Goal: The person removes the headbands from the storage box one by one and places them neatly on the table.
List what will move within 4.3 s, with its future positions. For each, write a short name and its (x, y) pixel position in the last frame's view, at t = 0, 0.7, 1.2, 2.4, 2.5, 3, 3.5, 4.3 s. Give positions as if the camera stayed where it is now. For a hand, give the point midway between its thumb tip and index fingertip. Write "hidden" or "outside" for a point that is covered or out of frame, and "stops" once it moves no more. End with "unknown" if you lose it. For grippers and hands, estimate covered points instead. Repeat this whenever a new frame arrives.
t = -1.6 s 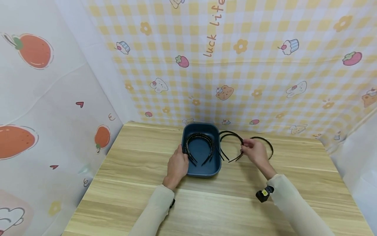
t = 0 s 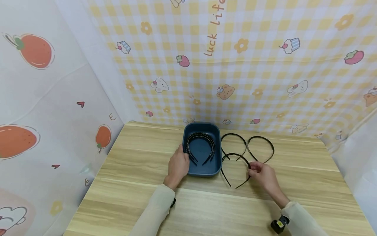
black headband: (236, 168) (234, 176) (233, 176) stops
right hand: (248, 169) (247, 177) (246, 177) (244, 171) (243, 168) (233, 159) (223, 150) (211, 145)

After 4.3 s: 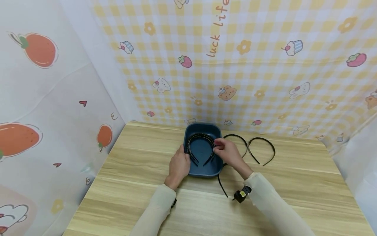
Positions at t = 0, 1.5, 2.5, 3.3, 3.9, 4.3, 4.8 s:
right hand: (212, 146) (204, 145) (204, 145) (203, 143) (204, 144) (205, 146) (208, 145)

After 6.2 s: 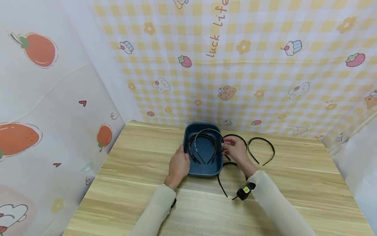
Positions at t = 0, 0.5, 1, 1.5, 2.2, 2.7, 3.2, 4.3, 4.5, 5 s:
dark wavy comb headband: (209, 144) (217, 146) (226, 150) (235, 155) (244, 164) (251, 170) (260, 174) (264, 181) stops
right hand: (221, 142) (229, 143) (239, 146) (247, 152) (257, 162) (264, 168) (274, 173) (279, 181) stops

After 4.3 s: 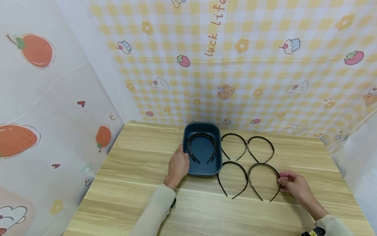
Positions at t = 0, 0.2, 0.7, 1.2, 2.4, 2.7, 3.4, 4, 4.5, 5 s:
right hand: (279, 180) (279, 180) (280, 179) (281, 177) (240, 152) (231, 150) (217, 145) (209, 144) (205, 142) (204, 144)

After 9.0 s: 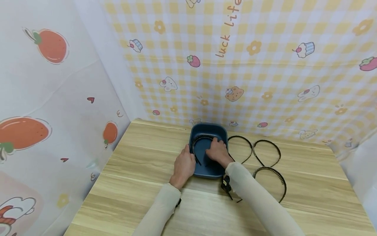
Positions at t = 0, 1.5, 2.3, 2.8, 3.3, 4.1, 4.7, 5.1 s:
black toothed headband: (205, 149) (204, 150) (205, 150) (204, 150) (205, 150) (208, 148) (212, 149) (215, 148)
right hand: (209, 144) (212, 141) (213, 142) (212, 143) (214, 143) (218, 142) (224, 140) (227, 139)

